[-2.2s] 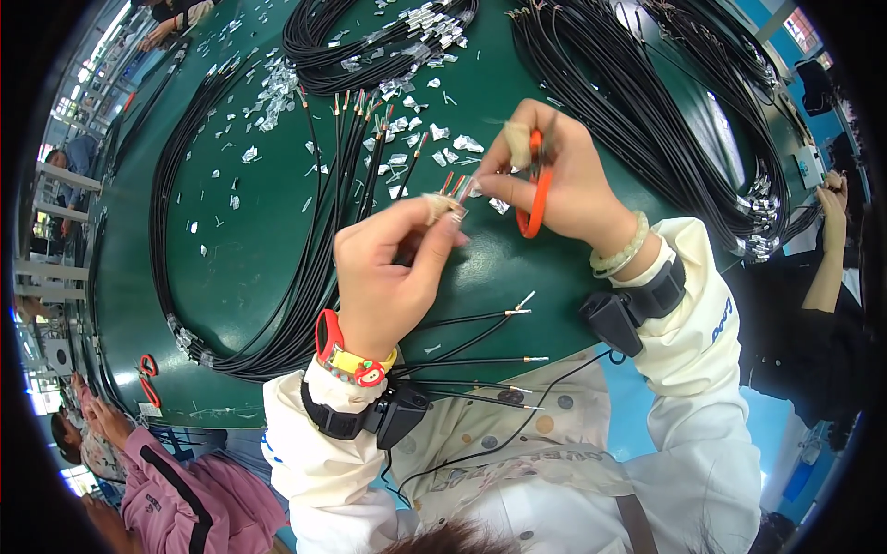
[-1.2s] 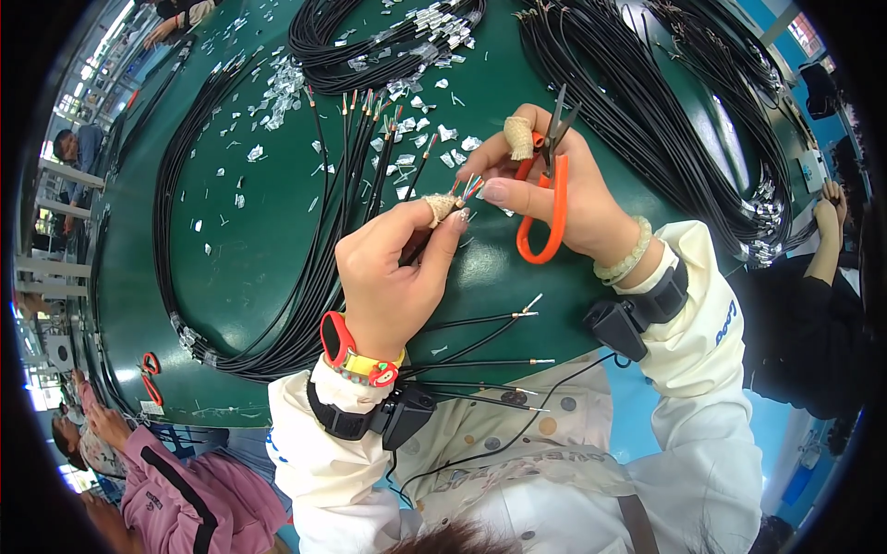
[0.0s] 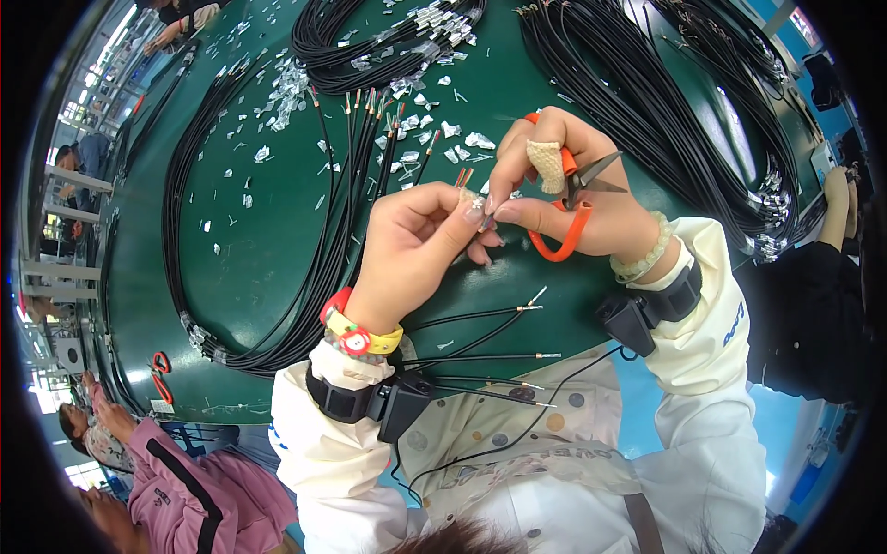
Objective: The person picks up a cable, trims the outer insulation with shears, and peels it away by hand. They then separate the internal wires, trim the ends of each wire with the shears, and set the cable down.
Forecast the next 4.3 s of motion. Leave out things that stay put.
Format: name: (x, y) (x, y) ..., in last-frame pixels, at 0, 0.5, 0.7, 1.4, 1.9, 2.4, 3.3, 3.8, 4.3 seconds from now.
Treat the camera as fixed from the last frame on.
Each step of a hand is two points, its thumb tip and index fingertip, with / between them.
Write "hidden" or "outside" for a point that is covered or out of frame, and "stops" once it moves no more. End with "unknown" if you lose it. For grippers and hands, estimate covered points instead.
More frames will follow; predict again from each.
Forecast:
orange-handled shears: (568, 194) (525, 212) (495, 231) (502, 241) (507, 247) (557, 210) (583, 193) (623, 135) (596, 153)
black cable: (464, 240) (404, 205) (396, 200) (400, 231) (435, 209) (454, 195) (451, 189) (443, 188) (451, 214)
left hand: (473, 199)/(488, 214) (408, 177)/(412, 200) (404, 174)/(406, 191) (413, 192)/(410, 200) (435, 190)/(424, 187) (472, 172)/(471, 164) (485, 159)/(485, 155) (453, 148)/(456, 156) (515, 286)/(519, 274)
right hand: (506, 218)/(551, 180) (493, 204)/(482, 197) (464, 212)/(456, 236) unknown

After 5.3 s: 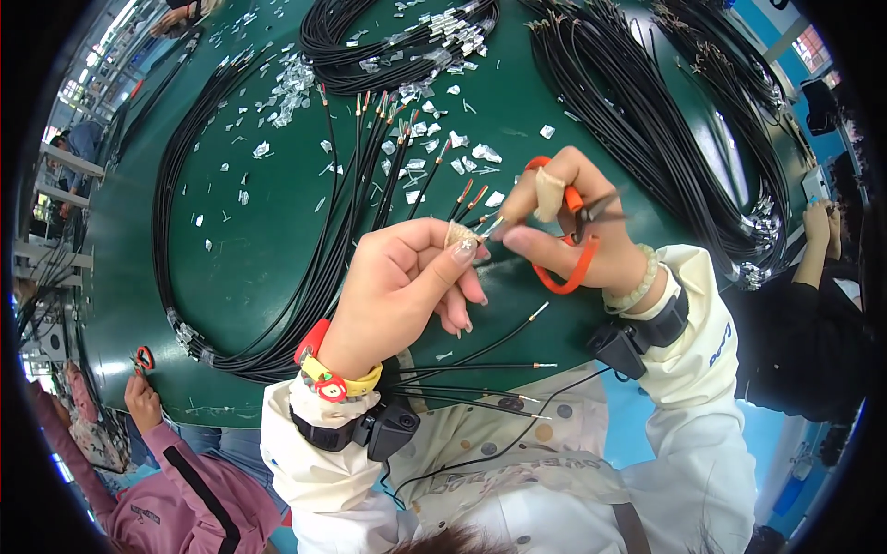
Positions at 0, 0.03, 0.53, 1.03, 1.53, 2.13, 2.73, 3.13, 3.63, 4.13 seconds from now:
orange-handled shears: (574, 224) (578, 225) (548, 274) (535, 271) (544, 265) (570, 228) (558, 227) (577, 214) (607, 209) (543, 264)
black cable: (455, 256) (455, 256) (445, 246) (455, 258) (469, 237) (477, 244) (461, 242) (480, 227) (508, 215) (484, 225)
left hand: (469, 246)/(481, 249) (470, 247)/(479, 248) (469, 241)/(464, 233) (473, 254)/(472, 244) (480, 231)/(479, 218) (491, 233)/(484, 222) (481, 236)/(472, 235) (492, 222)/(480, 218) (501, 205)/(504, 191) (495, 220)/(498, 208)
right hand: (509, 239)/(551, 216) (509, 238)/(552, 212) (497, 292)/(522, 240) (493, 297)/(518, 241) (502, 284)/(527, 256) (514, 223)/(527, 215) (502, 226)/(518, 220) (520, 207)/(534, 211) (555, 209)/(563, 212) (501, 288)/(539, 236)

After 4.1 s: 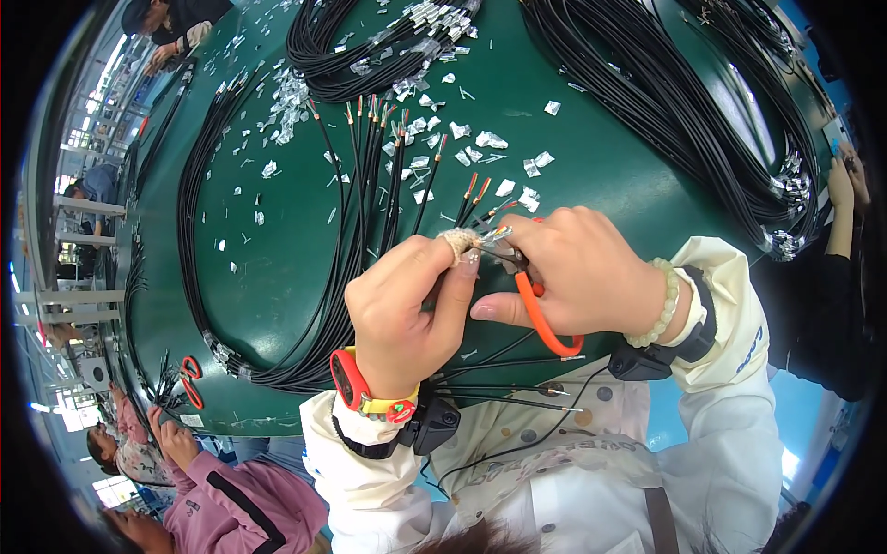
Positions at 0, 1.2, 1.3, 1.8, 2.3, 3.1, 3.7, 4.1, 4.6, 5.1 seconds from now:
orange-handled shears: (529, 288) (551, 286) (551, 288) (580, 255) (583, 252) (555, 261) (539, 280) (569, 301) (610, 265) (588, 251)
black cable: (446, 269) (472, 275) (456, 267) (465, 274) (459, 277) (422, 286) (455, 278) (516, 285) (467, 289) (486, 280)
left hand: (467, 253)/(466, 242) (489, 263)/(485, 254) (482, 260)/(475, 255) (488, 258)/(489, 255) (484, 249)/(479, 243) (450, 258)/(450, 248) (484, 258)/(482, 247) (510, 268)/(513, 279) (485, 270)/(482, 266) (495, 267)/(509, 280)
right hand: (484, 318)/(527, 255) (496, 320)/(524, 289) (501, 320)/(526, 286) (513, 248)/(525, 239) (514, 254)/(534, 249) (492, 292)/(516, 225) (495, 315)/(538, 243) (525, 362)/(532, 304) (543, 294)/(554, 269) (517, 268)/(542, 255)

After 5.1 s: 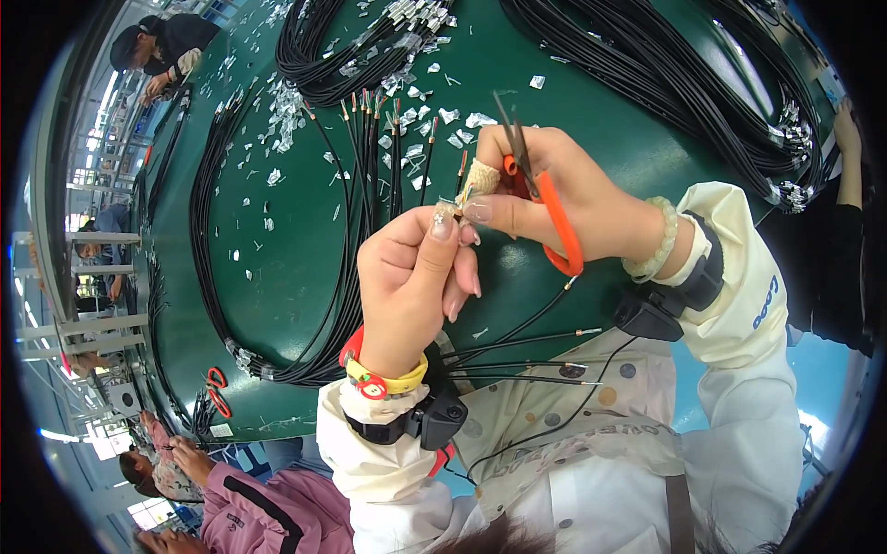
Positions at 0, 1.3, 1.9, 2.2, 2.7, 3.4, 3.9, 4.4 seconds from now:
orange-handled shears: (541, 191) (514, 184) (504, 201) (483, 219) (514, 213) (469, 184) (480, 160) (410, 191)
black cable: (446, 233) (449, 234) (436, 249) (434, 257) (452, 253) (396, 238) (399, 222) (354, 268)
left hand: (454, 219)/(474, 233) (450, 227)/(455, 228) (435, 237)/(456, 254) (433, 246)/(451, 265) (453, 247)/(460, 260) (388, 226)/(416, 250) (399, 204)/(417, 229) (350, 246)/(381, 262)
right hand: (469, 215)/(496, 202) (537, 194)/(494, 150) (524, 198)/(481, 163) (497, 206)/(455, 182) (540, 181)/(512, 167) (465, 162)/(461, 151) (489, 140)/(470, 126) (439, 138)/(438, 132)

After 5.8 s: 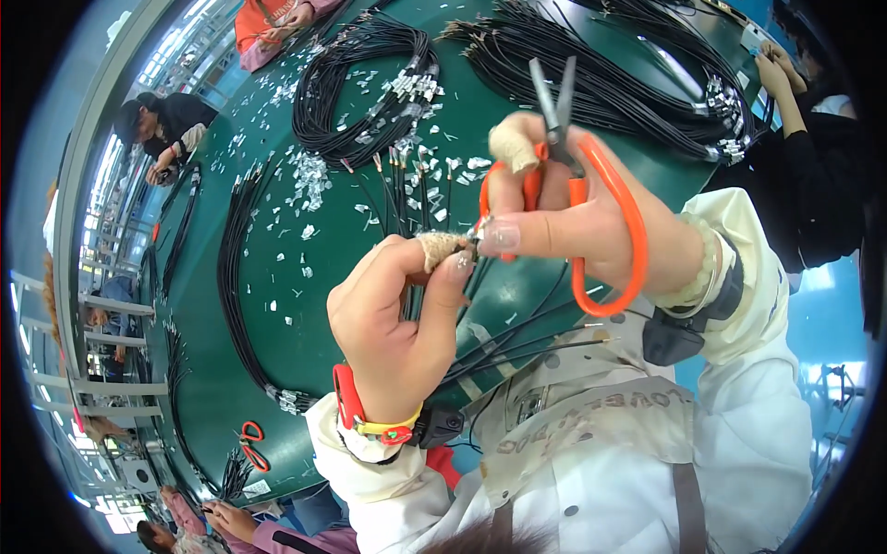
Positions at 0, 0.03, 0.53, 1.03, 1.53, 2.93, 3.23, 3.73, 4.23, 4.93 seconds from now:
orange-handled shears: (571, 187) (595, 198) (641, 242) (596, 259) (591, 259) (584, 250) (584, 250) (594, 240) (623, 204) (568, 243)
black cable: (455, 256) (474, 263) (551, 276) (523, 236) (535, 230) (536, 218) (535, 218) (534, 213) (540, 209) (531, 235)
left hand: (449, 251)/(443, 245) (465, 259)/(459, 253) (542, 273)/(554, 280) (517, 228)/(534, 236) (530, 225)/(541, 228) (536, 219)/(539, 216) (536, 219)/(534, 216) (537, 213)/(532, 205) (540, 207)/(545, 208) (538, 229)/(543, 233)
right hand: (493, 238)/(519, 183) (511, 247)/(537, 190) (578, 268)/(600, 216) (573, 307)/(580, 237) (578, 309)/(584, 240) (572, 298)/(588, 228) (579, 302)/(593, 228) (585, 283)/(614, 227) (619, 270)/(618, 215) (582, 213)/(583, 211)

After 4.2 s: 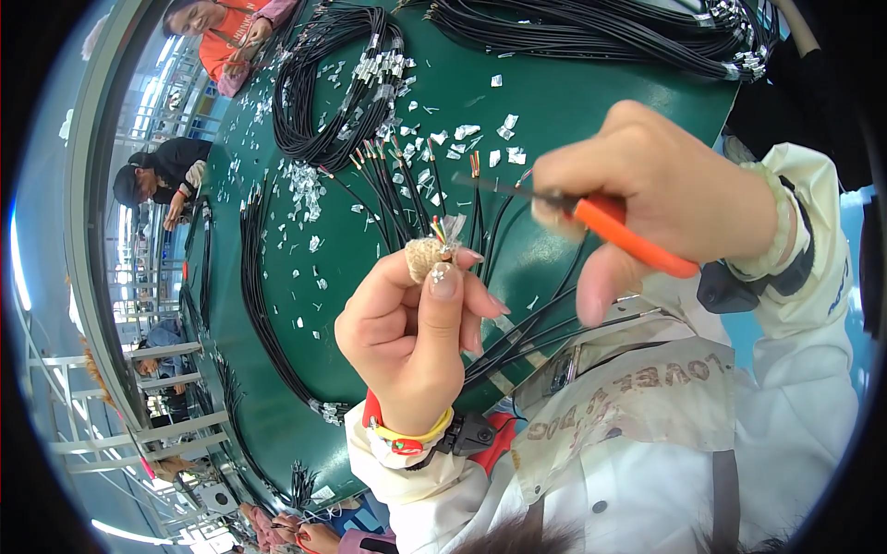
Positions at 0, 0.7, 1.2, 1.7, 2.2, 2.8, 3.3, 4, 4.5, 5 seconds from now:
orange-handled shears: (596, 217) (504, 301) (453, 317) (392, 326) (359, 259) (386, 247) (392, 218) (454, 184) (433, 256) (459, 281)
black cable: (443, 260) (448, 295) (395, 314) (281, 348) (320, 316) (330, 298) (351, 289) (333, 276) (346, 285) (377, 276)
left hand: (438, 263)/(459, 252) (455, 284)/(474, 281) (411, 304)/(430, 293) (252, 364)/(283, 356) (335, 306)/(335, 305) (350, 293)/(331, 309) (354, 280)/(352, 284) (321, 280)/(345, 264) (338, 286)/(360, 274) (367, 274)/(370, 260)
right hand: (586, 346)/(591, 234) (525, 244)/(519, 248) (453, 268)/(435, 266) (351, 323)/(327, 311) (309, 306)/(323, 281) (342, 292)/(350, 271) (365, 279)/(374, 258) (418, 338)/(402, 186) (444, 362)/(400, 193) (464, 376)/(447, 229)

